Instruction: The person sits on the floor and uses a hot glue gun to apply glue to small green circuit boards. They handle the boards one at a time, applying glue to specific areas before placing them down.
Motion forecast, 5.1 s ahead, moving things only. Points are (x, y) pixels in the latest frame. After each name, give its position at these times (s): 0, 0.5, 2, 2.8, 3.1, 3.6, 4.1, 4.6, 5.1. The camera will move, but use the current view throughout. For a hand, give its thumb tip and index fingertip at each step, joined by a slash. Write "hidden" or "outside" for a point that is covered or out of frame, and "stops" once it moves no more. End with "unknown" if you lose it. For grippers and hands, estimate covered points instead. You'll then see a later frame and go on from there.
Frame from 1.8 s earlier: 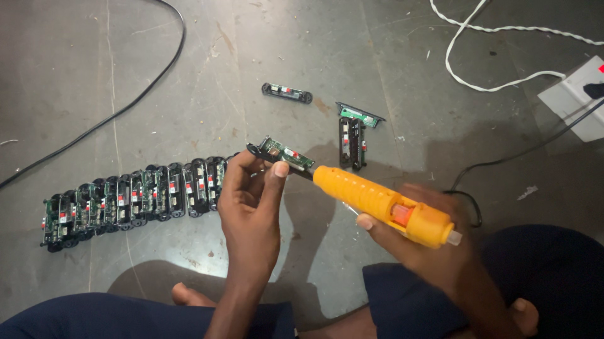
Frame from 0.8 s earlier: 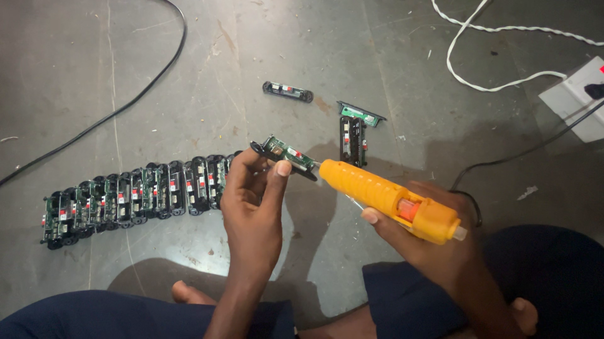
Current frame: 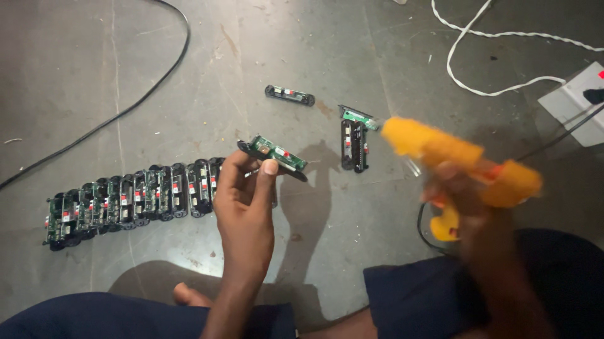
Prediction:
yellow hot glue gun: (458, 162) (405, 191) (388, 201) (392, 199) (395, 197) (387, 203) (391, 201) (397, 194) (426, 174)
green circuit board with black faceplate: (274, 157) (312, 173) (318, 181) (318, 183) (320, 184) (319, 185) (319, 185) (321, 184) (313, 179)
left hand: (271, 165)/(266, 148) (307, 182)/(284, 143) (320, 186)/(301, 150) (317, 187)/(300, 152) (318, 187)/(302, 153) (318, 188)/(302, 153) (318, 188)/(302, 154) (316, 187)/(302, 152) (307, 185)/(294, 147)
right hand: (441, 172)/(432, 173) (391, 212)/(400, 201) (369, 218)/(380, 209) (372, 216)/(383, 207) (374, 213)/(385, 205) (369, 222)/(384, 215) (371, 218)/(381, 207) (377, 214)/(384, 200) (418, 191)/(424, 189)

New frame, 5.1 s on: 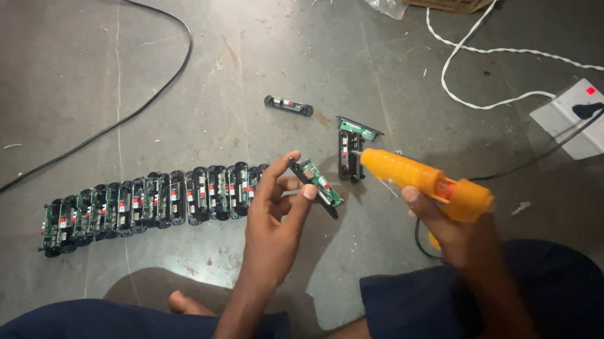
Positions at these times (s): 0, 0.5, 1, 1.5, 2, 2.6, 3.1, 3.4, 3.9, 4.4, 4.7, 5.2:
yellow hot glue gun: (425, 182) (416, 198) (395, 203) (394, 206) (396, 205) (387, 212) (392, 209) (394, 203) (418, 192) (399, 207) stops
left hand: (310, 191)/(297, 154) (307, 187)/(295, 150) (312, 191)/(300, 152) (313, 189)/(297, 149) (315, 191)/(302, 153) (315, 188)/(299, 155) (313, 188)/(298, 155) (312, 189)/(298, 154) (312, 191)/(299, 159) (318, 194)/(307, 162) stops
right hand: (417, 199)/(423, 196) (403, 219)/(405, 212) (378, 221)/(385, 210) (376, 223)/(387, 212) (376, 224)/(387, 212) (369, 231)/(391, 229) (373, 227)/(389, 220) (380, 219)/(396, 211) (399, 213)/(404, 205) (382, 225)/(396, 220) stops

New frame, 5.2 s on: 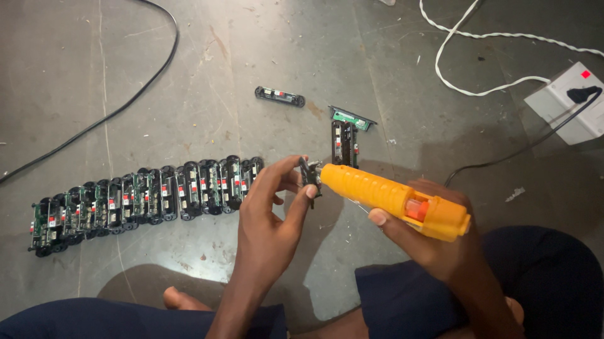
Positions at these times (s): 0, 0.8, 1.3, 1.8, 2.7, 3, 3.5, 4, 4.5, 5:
yellow hot glue gun: (393, 199) (393, 198) (405, 190) (410, 178) (426, 173) (433, 168) (432, 165) (431, 163) (400, 161) (390, 178)
green circuit board with black faceplate: (310, 180) (307, 179) (295, 176) (253, 173) (280, 187) (268, 188) (269, 188) (269, 188) hidden hidden
green circuit board with black faceplate: (338, 144) (338, 144) (338, 144) (338, 144) (338, 144) (338, 144) (338, 144) (325, 159) (285, 180) (275, 166)
left hand: (312, 189)/(300, 156) (307, 186)/(296, 156) (294, 184)/(281, 162) (255, 179)/(235, 164) (292, 210)/(272, 212) (281, 193)/(259, 200) (328, 155)/(312, 154) (325, 171)/(310, 173) (290, 191)/(272, 146) (267, 165)/(255, 132)
right hand: (376, 218)/(389, 212) (377, 218)/(394, 206) (397, 205)/(406, 194) (394, 195)/(401, 185) (406, 186)/(418, 177) (411, 181)/(423, 172) (410, 176)/(422, 176) (412, 175)/(420, 176) (392, 165)/(374, 170) (386, 189)/(375, 194)

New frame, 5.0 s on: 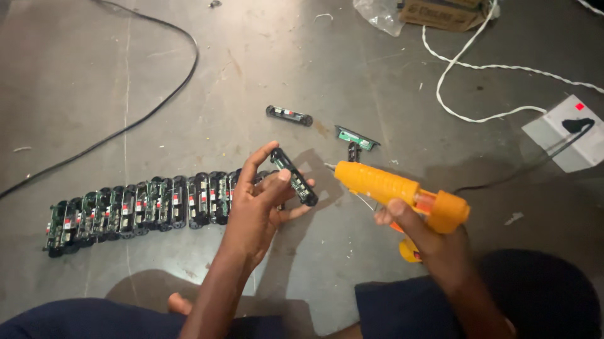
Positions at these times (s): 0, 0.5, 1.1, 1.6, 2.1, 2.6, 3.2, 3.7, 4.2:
yellow hot glue gun: (400, 194) (387, 210) (380, 211) (380, 213) stops
green circuit board with black faceplate: (293, 176) (302, 180) (303, 181) (304, 182) (302, 181) (299, 179) (297, 177) (294, 175) (292, 174)
left hand: (287, 175)/(275, 144) (291, 173)/(283, 147) (295, 175)/(292, 154) (298, 178)/(293, 154) (294, 174)/(290, 152) (292, 173)/(287, 149) (288, 171)/(283, 148) (285, 170)/(279, 146) (282, 169)/(277, 145)
right hand: (397, 204)/(385, 208) (378, 225)/(379, 223) (369, 227)/(372, 221) (369, 227)/(371, 221) (367, 229)/(371, 222) (368, 229)/(370, 221) (366, 230)/(370, 217) (366, 230)/(372, 220) (367, 232)/(374, 221)

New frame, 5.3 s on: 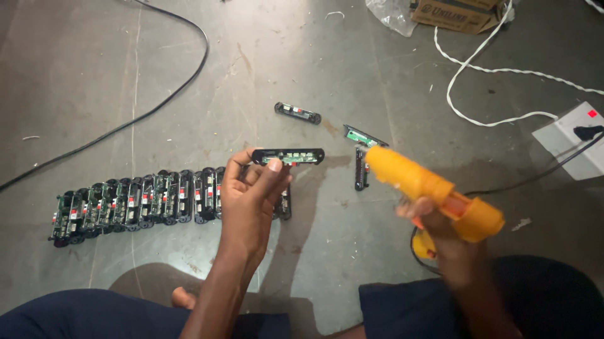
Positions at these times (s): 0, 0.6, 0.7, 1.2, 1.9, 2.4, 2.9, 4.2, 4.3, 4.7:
yellow hot glue gun: (432, 192) (409, 201) (409, 201) (408, 201) (406, 206) (410, 203) (403, 204) (423, 199) (433, 189) (435, 175)
green circuit board with black faceplate: (289, 157) (302, 162) (304, 162) (304, 162) (305, 162) (307, 163) (304, 160) (317, 168) (321, 168) (349, 191)
left hand: (274, 163)/(264, 151) (288, 169)/(281, 148) (289, 170)/(282, 148) unknown
right hand: (424, 200)/(412, 204) (400, 216)/(398, 219) (400, 216)/(398, 218) (396, 216)/(396, 218) (395, 220)/(397, 217) (397, 217)/(402, 217) (392, 221)/(396, 219) (413, 213)/(406, 208) (413, 204)/(412, 199) (399, 195)/(403, 193)

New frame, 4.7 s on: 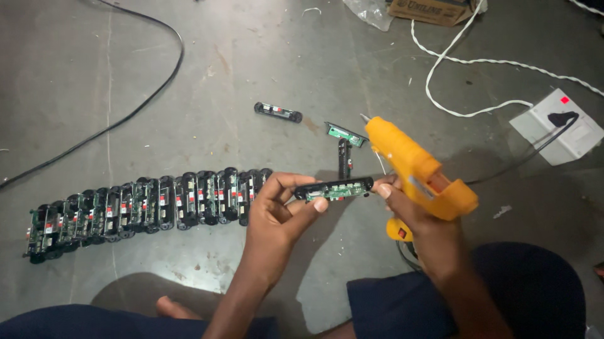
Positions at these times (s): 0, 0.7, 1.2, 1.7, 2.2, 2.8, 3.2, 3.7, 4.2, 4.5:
yellow hot glue gun: (419, 169) (419, 172) (421, 172) (398, 201) (379, 210) (377, 212) (379, 208) (376, 214) (381, 208) (385, 206)
green circuit board with black faceplate: (334, 190) (349, 199) (350, 227) (276, 163) stops
left hand: (322, 204)/(313, 182) (317, 197)/(334, 192) (339, 236)/(355, 221) (284, 172)/(289, 179) (281, 170)/(286, 173) (284, 171)/(288, 172) (284, 172)/(290, 172) (283, 171)/(289, 172) stops
right hand: (384, 191)/(388, 189) (384, 198)/(387, 193) (387, 198)/(390, 190) (384, 222)/(382, 210) (364, 228)/(372, 218) (359, 229)/(370, 218) (362, 225)/(368, 211) (359, 230)/(372, 219) (364, 224)/(372, 213) (368, 224)/(374, 211)

